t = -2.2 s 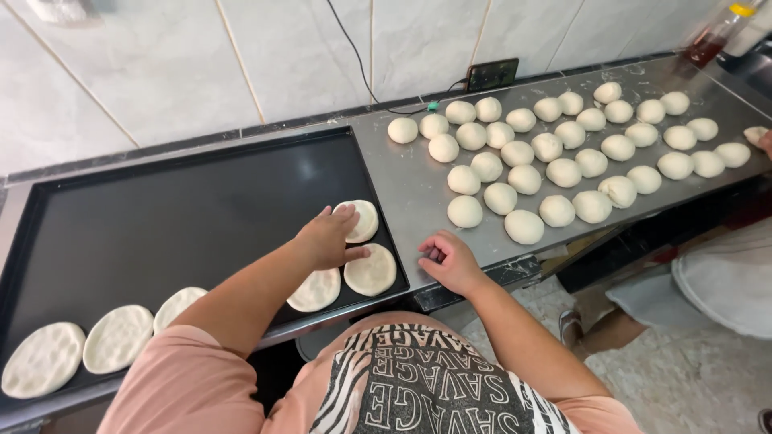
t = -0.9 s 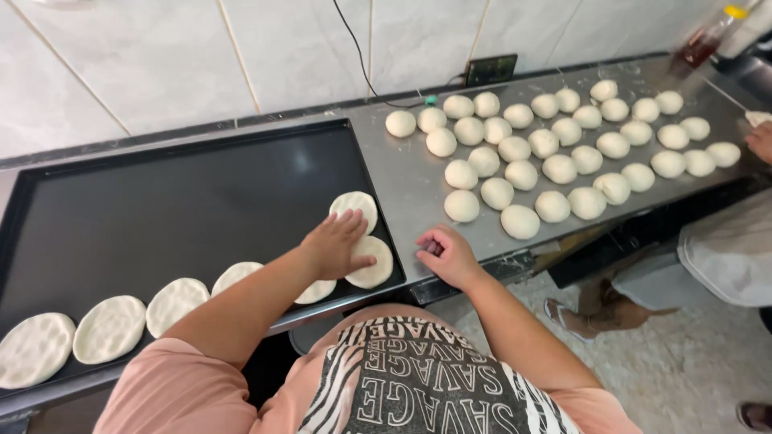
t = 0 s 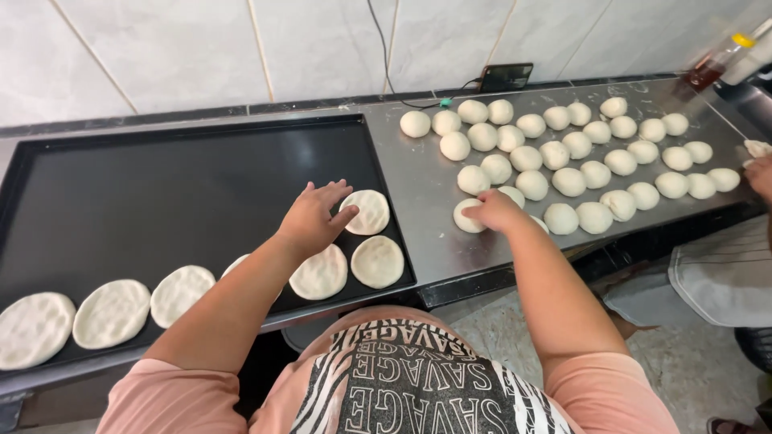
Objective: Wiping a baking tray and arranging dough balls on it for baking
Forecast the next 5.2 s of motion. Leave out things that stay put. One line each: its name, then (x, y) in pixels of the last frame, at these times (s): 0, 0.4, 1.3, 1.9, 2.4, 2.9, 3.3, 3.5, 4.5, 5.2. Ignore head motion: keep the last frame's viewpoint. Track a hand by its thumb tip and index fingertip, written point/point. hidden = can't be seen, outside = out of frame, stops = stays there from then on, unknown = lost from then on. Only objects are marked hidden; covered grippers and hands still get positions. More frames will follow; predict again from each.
white dough ball: (470, 216) (408, 219) (319, 213) (312, 214) (315, 213) stops
left hand: (362, 209)/(351, 191) (387, 256)/(379, 205) (329, 216)/(324, 191) (334, 258)/(320, 223) (341, 239)/(323, 210) (348, 245)/(331, 212) (354, 262)/(331, 223) (349, 275)/(326, 227) (327, 227)/(308, 208) (354, 233)/(329, 196)
right hand: (463, 213)/(479, 204) (402, 236)/(412, 211) (434, 245)/(436, 232) (431, 251)/(430, 242) stops

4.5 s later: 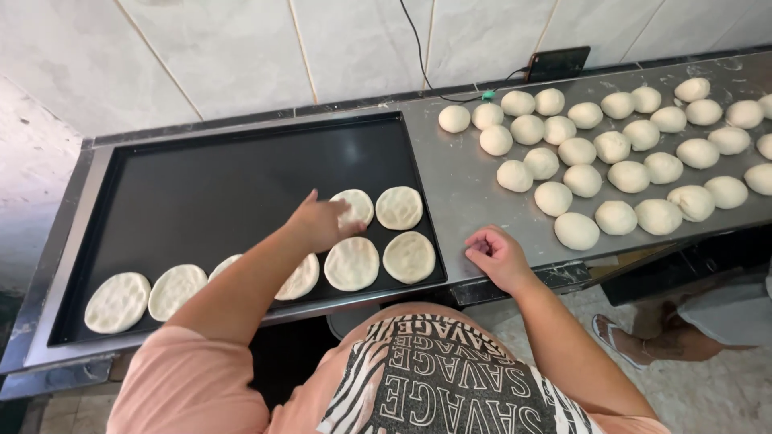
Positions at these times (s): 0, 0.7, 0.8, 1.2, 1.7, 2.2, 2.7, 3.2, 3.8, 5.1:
white dough ball: (514, 176) (514, 176) (514, 176) (514, 176) (514, 176) (514, 176) (516, 175) (519, 184) (305, 215) (275, 227)
left hand: (363, 225)/(347, 206) (389, 231)/(368, 195) (393, 227)/(371, 195) (380, 230)/(365, 200) (365, 253)/(353, 211) (380, 266)/(367, 216) (514, 172)/(498, 156) (522, 198)/(516, 177) (316, 215)/(300, 198) (85, 254)/(82, 244)
right hand: (468, 252)/(468, 244) (467, 250)/(467, 241) (466, 251)/(466, 243) (466, 251)/(467, 243) (467, 254)/(467, 246) (469, 253)/(470, 245) (478, 249)/(482, 246) (476, 248)/(481, 245) (483, 250)/(486, 246) (277, 253)/(282, 216)

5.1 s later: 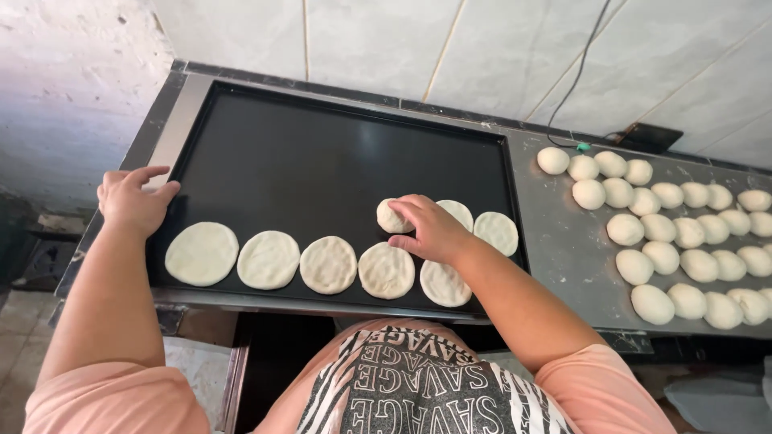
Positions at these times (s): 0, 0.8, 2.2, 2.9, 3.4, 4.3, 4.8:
right hand: (388, 243)/(389, 204) (383, 246)/(389, 217) (398, 222)/(397, 210) (387, 248)/(392, 213) (398, 254)/(401, 221) (383, 280)/(380, 233) (375, 274)/(369, 233)

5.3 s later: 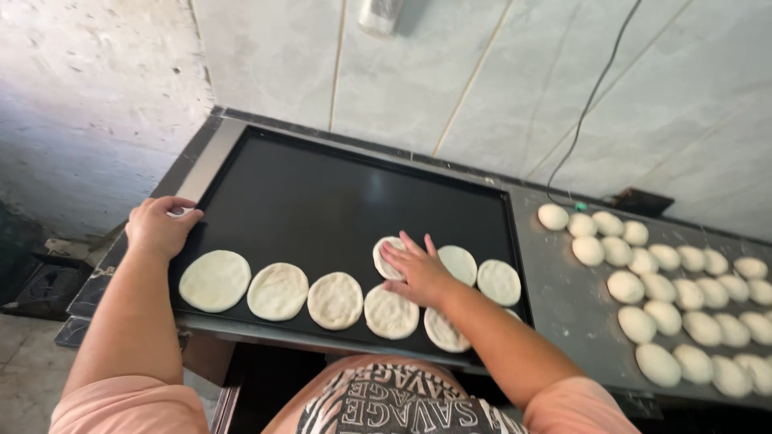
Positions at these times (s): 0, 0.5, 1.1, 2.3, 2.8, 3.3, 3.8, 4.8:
white dough ball: (552, 217) (552, 217) (552, 217) (552, 217) (552, 217) (552, 217) (568, 218) (361, 262)
left hand: (198, 212)/(192, 208) (196, 211)/(191, 209) (199, 213)/(195, 211) (385, 243)/(391, 235) (575, 311)/(598, 328) (561, 199)/(548, 201) (570, 228)/(563, 214) (369, 265)/(370, 255)
right hand: (380, 286)/(381, 249) (390, 284)/(395, 241) (411, 304)/(409, 266) (575, 337)/(572, 332) (604, 355)/(605, 353) (596, 354)/(604, 350) (593, 347)/(602, 345) (582, 339)/(582, 339)

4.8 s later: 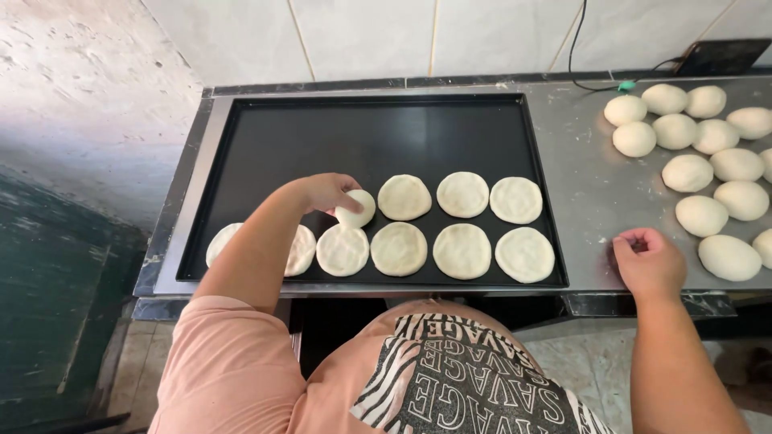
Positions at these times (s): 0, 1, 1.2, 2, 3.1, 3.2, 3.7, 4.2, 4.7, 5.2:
white dough ball: (355, 209) (354, 197) stops
left hand: (361, 210)/(364, 200) (356, 214)/(353, 196) (365, 237)/(356, 206) (375, 228)/(362, 195) (385, 227)/(366, 191) (386, 248)/(369, 205) (366, 256)/(355, 212) (366, 220)/(350, 184) (366, 207)/(352, 175) (388, 221)/(374, 178)

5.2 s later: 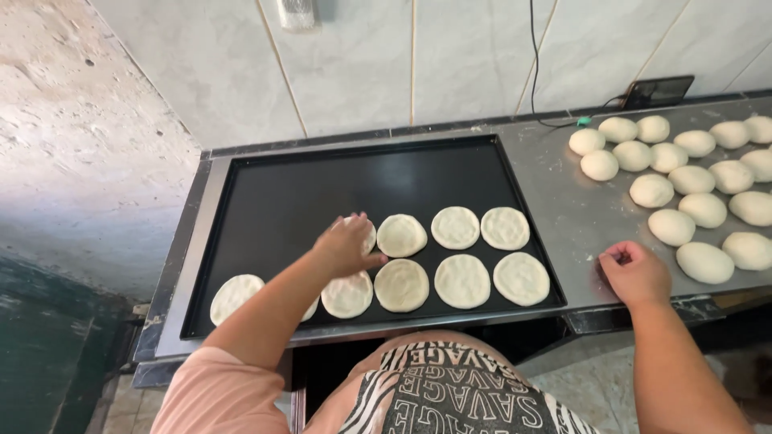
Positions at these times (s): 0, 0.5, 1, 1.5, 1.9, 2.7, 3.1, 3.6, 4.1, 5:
white dough ball: (600, 165) (600, 165) (600, 165) (600, 165) (609, 165) (295, 229) (308, 249) (303, 248) (301, 252) (304, 245)
left hand: (388, 260)/(371, 221) (369, 262)/(351, 222) (402, 242)/(387, 199) (573, 163)/(558, 164) (628, 169)/(593, 153) (303, 226)/(287, 217) (312, 246)/(311, 236) (307, 259)/(304, 244) (323, 288)/(308, 248) (333, 276)/(316, 243)
right hand: (605, 258)/(607, 261) (603, 254)/(603, 258) (598, 259)/(600, 254) (595, 264)/(601, 262) (601, 256)/(609, 258) (611, 269)/(613, 267) stops

